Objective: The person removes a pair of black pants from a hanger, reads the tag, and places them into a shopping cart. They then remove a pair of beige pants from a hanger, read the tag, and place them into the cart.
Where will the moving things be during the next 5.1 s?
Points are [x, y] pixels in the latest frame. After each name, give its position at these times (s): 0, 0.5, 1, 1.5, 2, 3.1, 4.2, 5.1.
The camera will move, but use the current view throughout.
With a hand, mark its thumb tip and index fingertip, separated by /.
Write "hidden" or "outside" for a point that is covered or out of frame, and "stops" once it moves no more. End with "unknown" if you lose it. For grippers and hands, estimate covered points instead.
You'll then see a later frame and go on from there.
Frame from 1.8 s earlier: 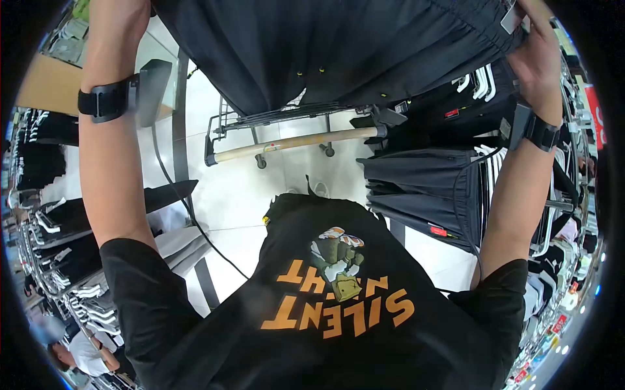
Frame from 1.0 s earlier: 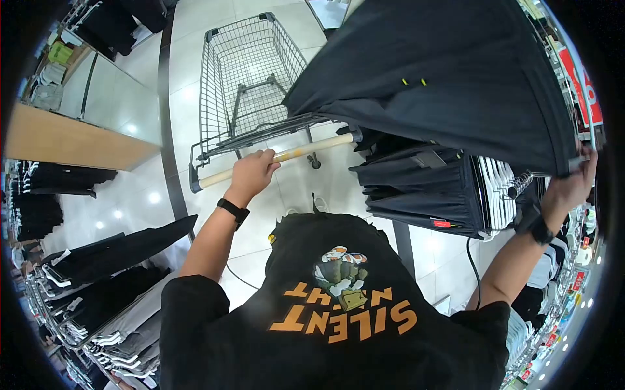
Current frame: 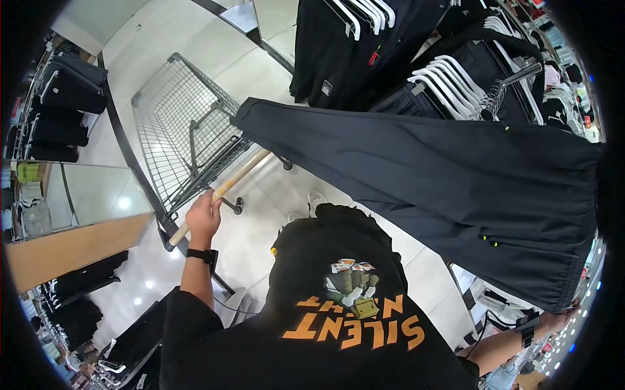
wire shopping cart: [193, 141] [198, 143] [194, 137] [194, 130] [193, 123] [196, 125] [174, 128] [148, 131]
black pants on a white hanger: [459, 185] [461, 224] [382, 150] [336, 84] [320, 53] [322, 60] stops
left hand: [220, 200]/[212, 191] [217, 199]/[209, 190] [218, 200]/[211, 192] [220, 200]/[213, 194] [221, 197]/[214, 192] [223, 187]/[217, 182] [188, 206]/[186, 203] [159, 185]/[156, 185]

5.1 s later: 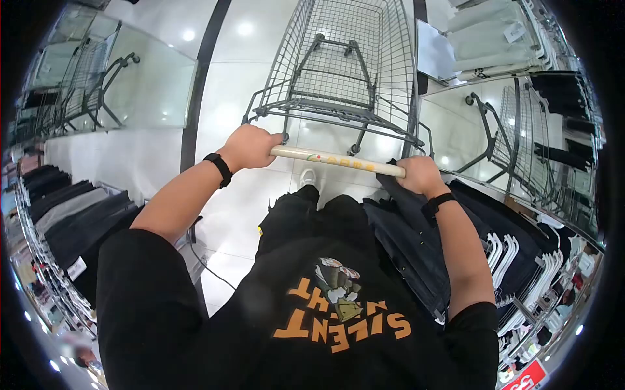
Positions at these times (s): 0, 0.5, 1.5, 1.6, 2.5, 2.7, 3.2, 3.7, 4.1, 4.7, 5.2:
wire shopping cart: [340, 76] [346, 49] [351, 3] outside outside outside outside outside outside outside outside
left hand: [272, 151]/[270, 146] [277, 123]/[272, 118] [282, 58]/[282, 52] [284, 51]/[284, 44] [311, 17]/[312, 11] [314, 16]/[317, 10] [314, 5]/[316, 2] [315, 3]/outside [316, 5]/[317, 2] [329, 5]/[330, 1] [332, 8]/[332, 3]
right hand: [401, 174]/[404, 173] [408, 146]/[411, 146] [416, 86]/[417, 84] [418, 79]/[418, 77] [424, 21]/[422, 14] outside unknown

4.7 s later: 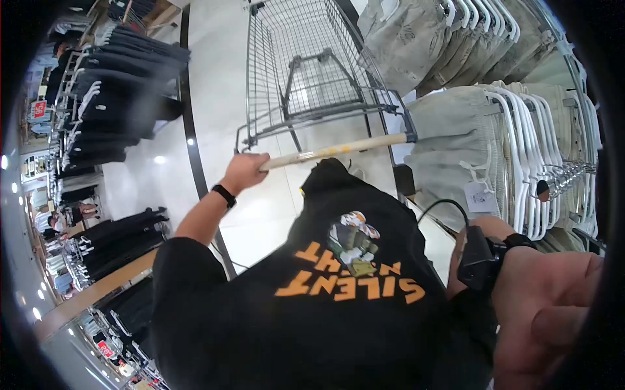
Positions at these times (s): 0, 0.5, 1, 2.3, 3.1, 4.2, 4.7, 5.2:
wire shopping cart: [312, 80] [319, 78] [321, 75] [342, 85] [329, 86] [272, 166] stops
pale gray-green drawstring shorts: [452, 151] [452, 151] [452, 151] [465, 160] [454, 155] [281, 50] [269, 99] [279, 105]
white clip hanger: [514, 161] [514, 161] [514, 161] [514, 159] [490, 139] hidden [248, 44] [270, 53]
left hand: [265, 168]/[264, 163] [269, 169]/[267, 164] [270, 169]/[267, 165] [310, 167]/[312, 149] [327, 166]/[328, 154] [245, 106]/[247, 82] [292, 158]/[265, 129] [327, 144]/[331, 154]

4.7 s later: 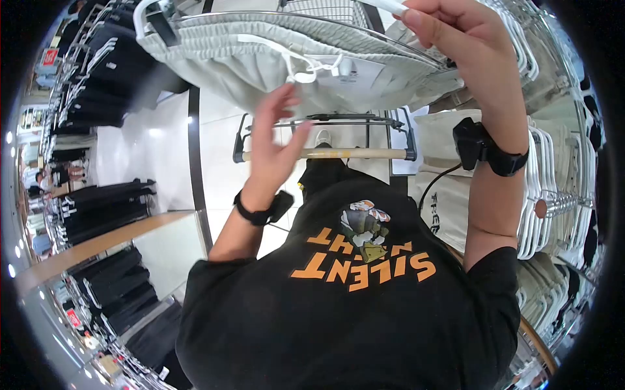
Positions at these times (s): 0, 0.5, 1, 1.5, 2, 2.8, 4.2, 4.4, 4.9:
pale gray-green drawstring shorts: [293, 70] [303, 83] [305, 98] [303, 94] [309, 100] [296, 98] [269, 58] [271, 57] [293, 103]
white clip hanger: [293, 10] [312, 25] [316, 56] [392, 58] [384, 57] [364, 55] [270, 30] [273, 35] [294, 86]
left hand: [305, 125]/[285, 90] [344, 113]/[344, 125] [346, 159]/[363, 131] [339, 176]/[364, 129] [336, 181]/[358, 131] [365, 155]/[352, 123] [344, 115]/[304, 48] [336, 118]/[301, 55] [248, 87]/[231, 71]
right hand: [406, 20]/[407, 25] [410, 45]/[409, 47] [431, 76]/[428, 73] [443, 93]/[439, 78] [439, 99]/[438, 82] [428, 104]/[426, 89] [308, 64]/[304, 51] [305, 75]/[300, 59] [380, 117]/[367, 107]

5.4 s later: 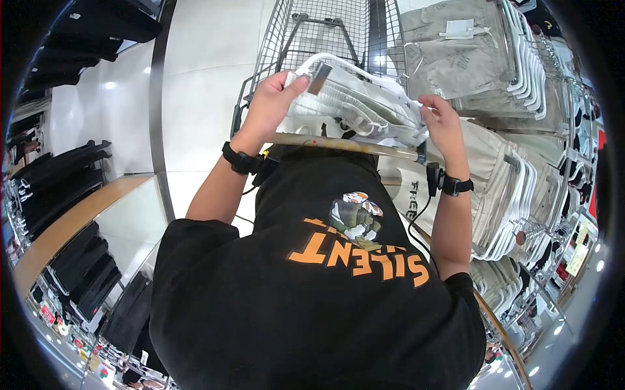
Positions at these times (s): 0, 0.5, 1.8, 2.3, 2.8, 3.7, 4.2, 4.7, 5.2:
pale gray-green drawstring shorts: [347, 105] [333, 114] [349, 108] [346, 101] [364, 78] [340, 60] [334, 57] [325, 57] [325, 57]
white clip hanger: [361, 73] [326, 76] [349, 52] [334, 51] [349, 18] [444, 33] [441, 52] [431, 51] [356, 79]
left hand: [304, 78]/[310, 82] [309, 96]/[313, 96] [365, 77]/[370, 89] [346, 66]/[351, 83] [342, 87]/[355, 53] [340, 14]/[326, 10] [357, 27]/[348, 25] [317, 21]/[315, 11] [275, 60]/[285, 50]
right hand: [423, 108]/[421, 100] [327, 83]/[328, 72] [373, 78]/[371, 51] [390, 73]/[388, 65] [421, 47]/[414, 43] [476, 87]/[467, 82] [481, 121]/[471, 114] [478, 120]/[468, 113] [425, 102]/[417, 98]

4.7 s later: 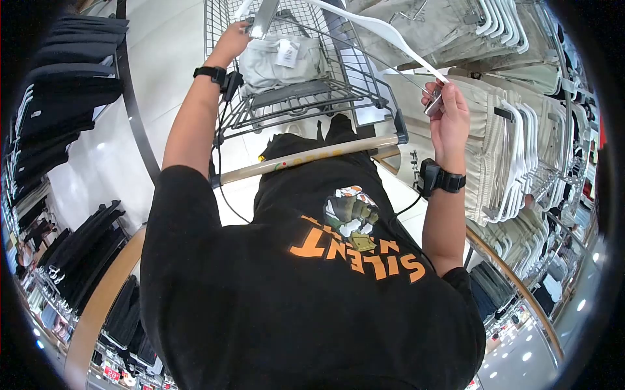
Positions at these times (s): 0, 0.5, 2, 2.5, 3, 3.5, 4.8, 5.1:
wire shopping cart: [291, 68] [291, 68] [282, 89] [292, 102] [299, 99] [319, 100] [317, 75] [315, 75]
white clip hanger: [371, 24] [293, 98] [238, 237] [257, 201] [243, 184] [282, 231] stops
beige lettered shorts on a white hanger: [471, 146] [471, 146] [471, 146] [471, 146] [471, 146] [471, 146] [473, 202] [474, 214]
left hand: [250, 35]/[245, 24] [207, 117]/[216, 96] [250, 243]/[242, 233] [261, 191]/[256, 188] [245, 172]/[234, 171] [278, 182]/[273, 177] [297, 149]/[290, 144] [296, 150]/[289, 145]
right hand: [449, 85]/[437, 79] [382, 86]/[373, 83] [345, 122]/[344, 115] [344, 118]/[344, 113] [348, 120]/[346, 115] [430, 157]/[426, 152] [497, 233]/[495, 225] [501, 250]/[500, 236]

